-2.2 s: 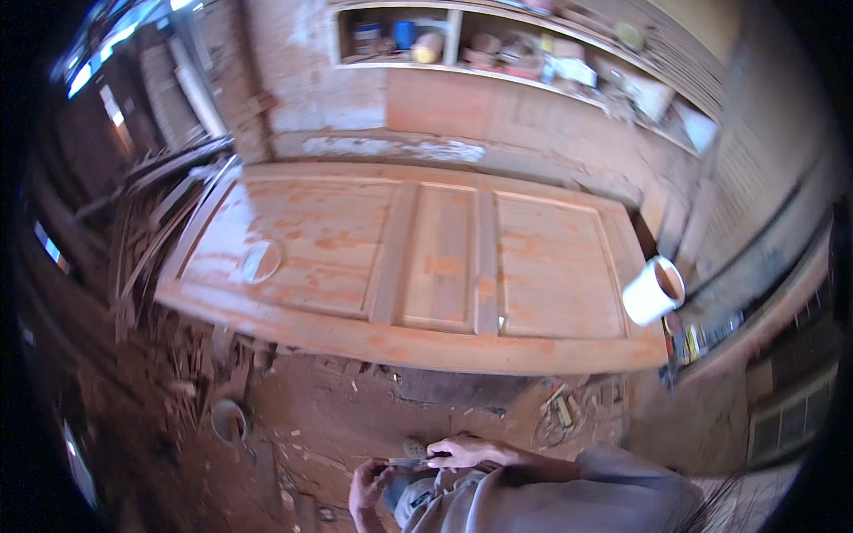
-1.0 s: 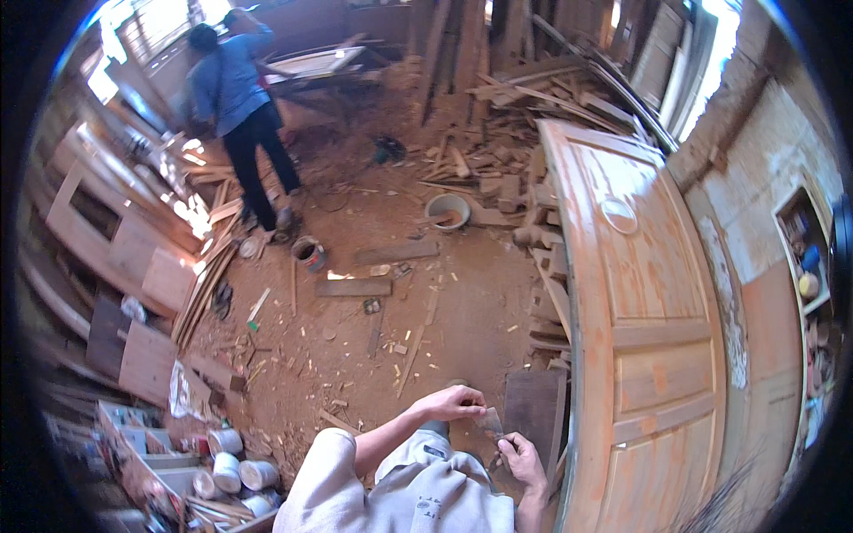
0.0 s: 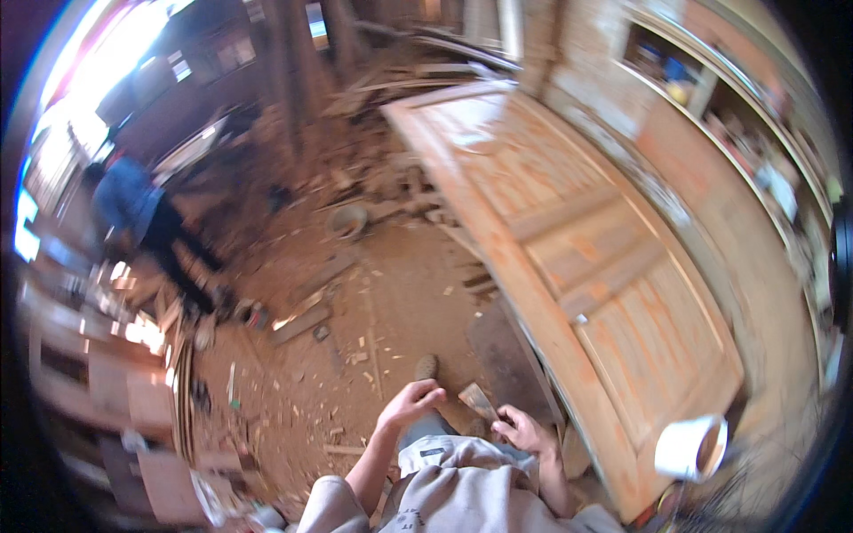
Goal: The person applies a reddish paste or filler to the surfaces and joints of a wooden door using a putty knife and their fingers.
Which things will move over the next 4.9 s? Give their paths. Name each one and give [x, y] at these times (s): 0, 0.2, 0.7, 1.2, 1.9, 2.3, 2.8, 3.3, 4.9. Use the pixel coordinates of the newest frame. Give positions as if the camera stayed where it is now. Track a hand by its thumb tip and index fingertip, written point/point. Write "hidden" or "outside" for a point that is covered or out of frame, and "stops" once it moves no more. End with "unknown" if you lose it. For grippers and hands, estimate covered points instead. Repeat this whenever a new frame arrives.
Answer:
metal putty knife: [488, 412] [514, 414] [527, 422] [557, 409] [562, 413] [560, 416] [592, 407] [612, 380] [598, 241]
left hand: [443, 394]/[441, 400] [466, 385]/[468, 378] [505, 389]/[504, 381] [532, 377]/[522, 356] [559, 401]/[552, 379] [555, 415]/[544, 390] [566, 388]/[574, 370] [562, 327]/[609, 320] [577, 213]/[636, 218]
right hand: [494, 425]/[494, 422] [515, 430]/[513, 423] [527, 435]/[525, 434] [557, 422]/[552, 424] [560, 425]/[558, 428] [558, 427]/[556, 428] [586, 421]/[583, 416] [613, 378]/[606, 368] [591, 226]/[587, 221]

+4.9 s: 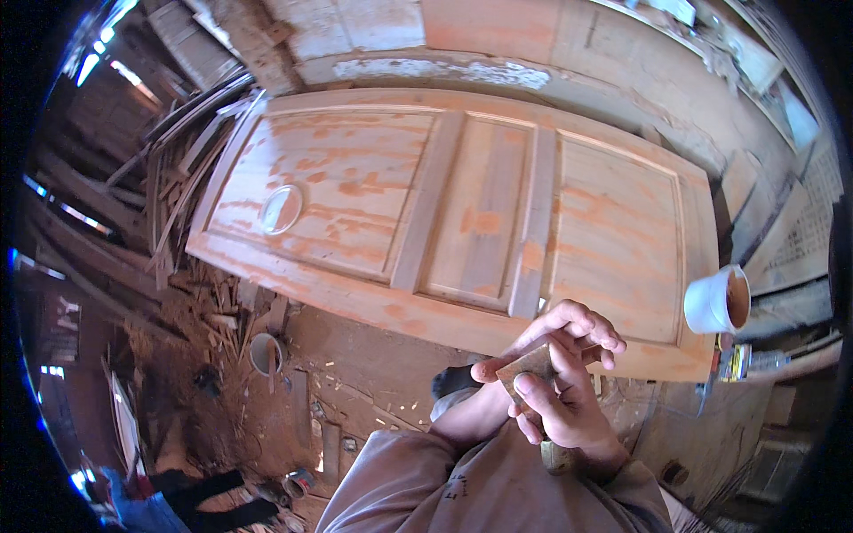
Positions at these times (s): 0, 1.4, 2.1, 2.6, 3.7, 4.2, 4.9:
metal putty knife: [540, 393] [735, 350] [742, 330] [747, 325] [723, 294] [722, 290] [715, 287]
left hand: [492, 409]/[577, 325] [708, 350]/[748, 316] [736, 323]/[752, 300] [737, 307]/[736, 291] [607, 347]/[601, 337] [589, 360]/[579, 353] [584, 356]/[577, 350]
right hand: [516, 378]/[500, 357] [729, 342]/[721, 327] [740, 326]/[730, 312] [747, 317]/[738, 316] [722, 306]/[721, 301] [726, 300]/[725, 298] [717, 296]/[718, 298]

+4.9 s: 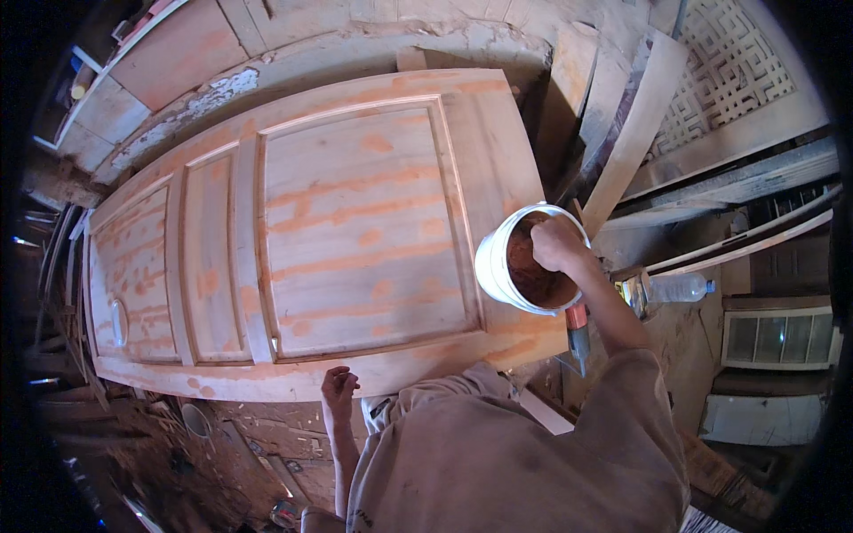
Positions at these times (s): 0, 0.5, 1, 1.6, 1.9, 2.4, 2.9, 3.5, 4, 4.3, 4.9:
metal putty knife: [533, 232] [571, 255] [591, 270] [572, 262] [563, 280] [529, 300] [361, 320] [251, 437] [226, 452] [233, 437] [235, 411]
left hand: [351, 377]/[345, 370] [350, 371]/[344, 365] [352, 370]/[346, 362] [351, 378]/[347, 371] [346, 376]/[341, 369] [362, 391]/[358, 384] [371, 467]/[369, 467] [302, 476]/[298, 474] [296, 483]/[295, 481] [285, 472]/[286, 471] [263, 459]/[265, 458]
right hand: [538, 244]/[544, 244] [594, 262]/[590, 269] [591, 294]/[596, 282] [568, 278]/[574, 264] [572, 283]/[565, 269] [547, 288]/[518, 280] [370, 300]/[355, 323] [246, 425]/[245, 435] [222, 443]/[218, 449] [235, 430]/[221, 434] [240, 405]/[225, 402]

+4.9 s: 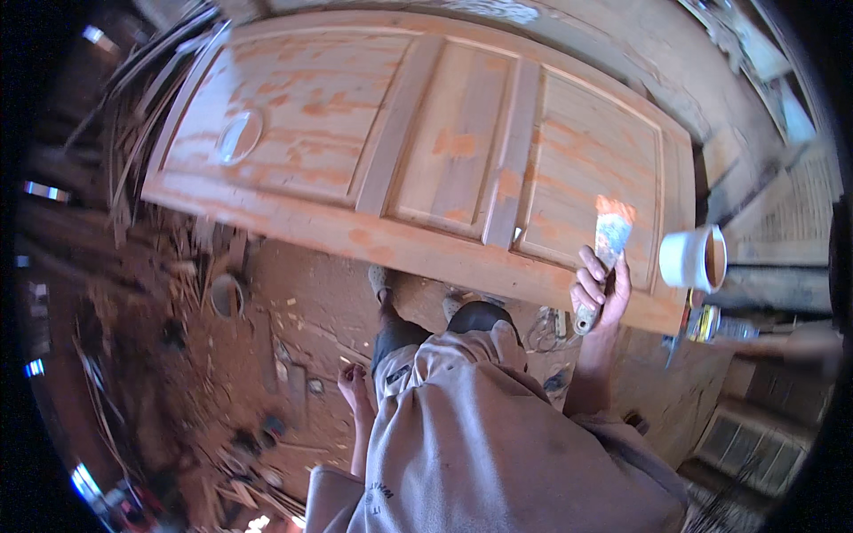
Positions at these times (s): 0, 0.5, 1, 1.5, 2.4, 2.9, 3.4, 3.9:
metal putty knife: [602, 261] [456, 247] [470, 281] [464, 256] [379, 221] [203, 217] [203, 175] [219, 147]
left hand: [357, 365]/[357, 365] [291, 295]/[289, 295] [294, 270]/[293, 268] [302, 353]/[299, 351] [280, 345]/[278, 345] [230, 337]/[230, 338] [233, 313]/[233, 313] [227, 308]/[225, 311]
right hand: [622, 255]/[600, 249] [479, 238]/[458, 218] [494, 275]/[475, 255] [485, 245]/[458, 251] [397, 201]/[370, 210] [207, 199]/[201, 214] [209, 154]/[200, 175] [226, 128]/[216, 144]

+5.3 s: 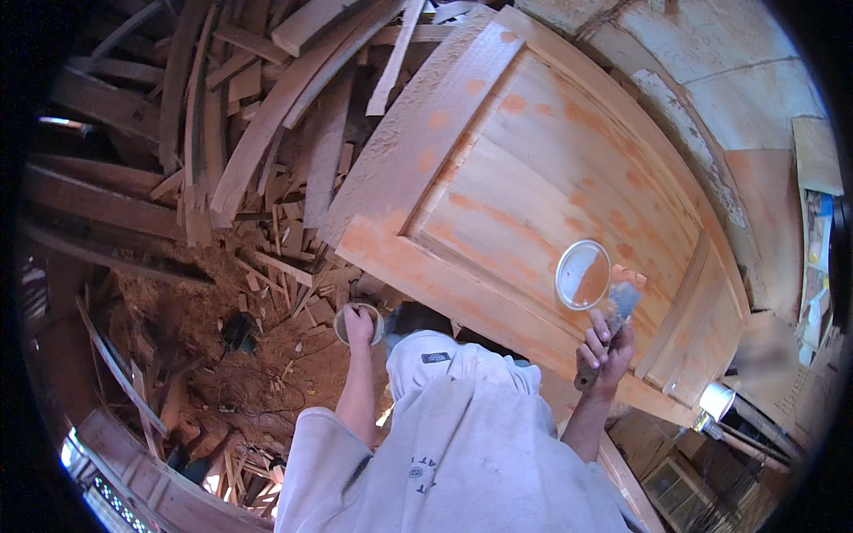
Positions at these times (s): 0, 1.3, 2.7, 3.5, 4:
metal putty knife: [610, 324] [655, 288] [594, 396] [581, 398] [550, 395]
left hand: [361, 306]/[357, 308] [375, 314]/[372, 318] [344, 333]/[340, 338] [295, 279]/[293, 284] [389, 117]/[388, 119]
right hand: [630, 317]/[610, 312] [670, 280]/[657, 280] [610, 392]/[594, 385] [601, 394]/[586, 389] [571, 395]/[553, 384]

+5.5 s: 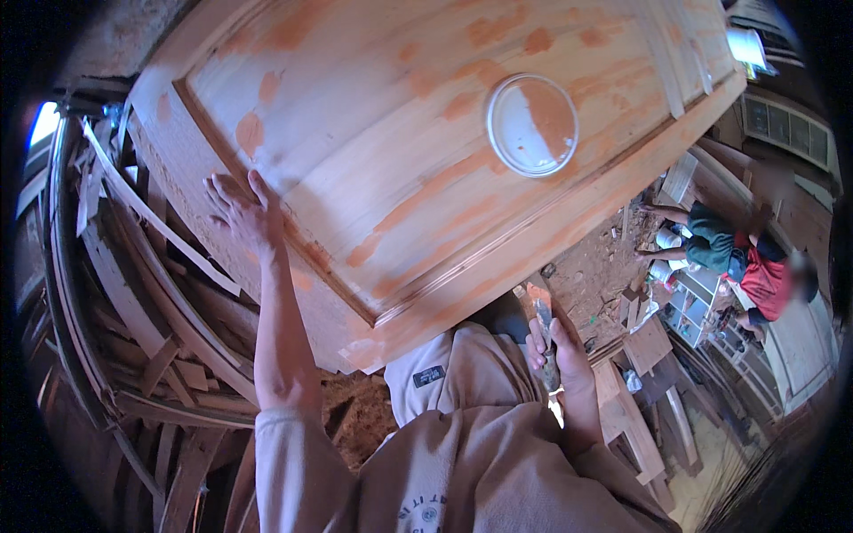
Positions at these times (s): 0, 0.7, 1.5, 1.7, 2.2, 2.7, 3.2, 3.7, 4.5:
metal putty knife: [545, 329] [498, 282] [494, 273] [491, 273] [482, 278] [474, 286] [465, 292] [453, 297] [464, 302]
right hand: [559, 321]/[532, 298] [498, 292]/[501, 258] [493, 280]/[497, 254] [490, 281]/[495, 253] [480, 288]/[486, 260] [474, 299]/[479, 271] [465, 305]/[469, 274] [453, 313]/[459, 280] [463, 312]/[467, 286]

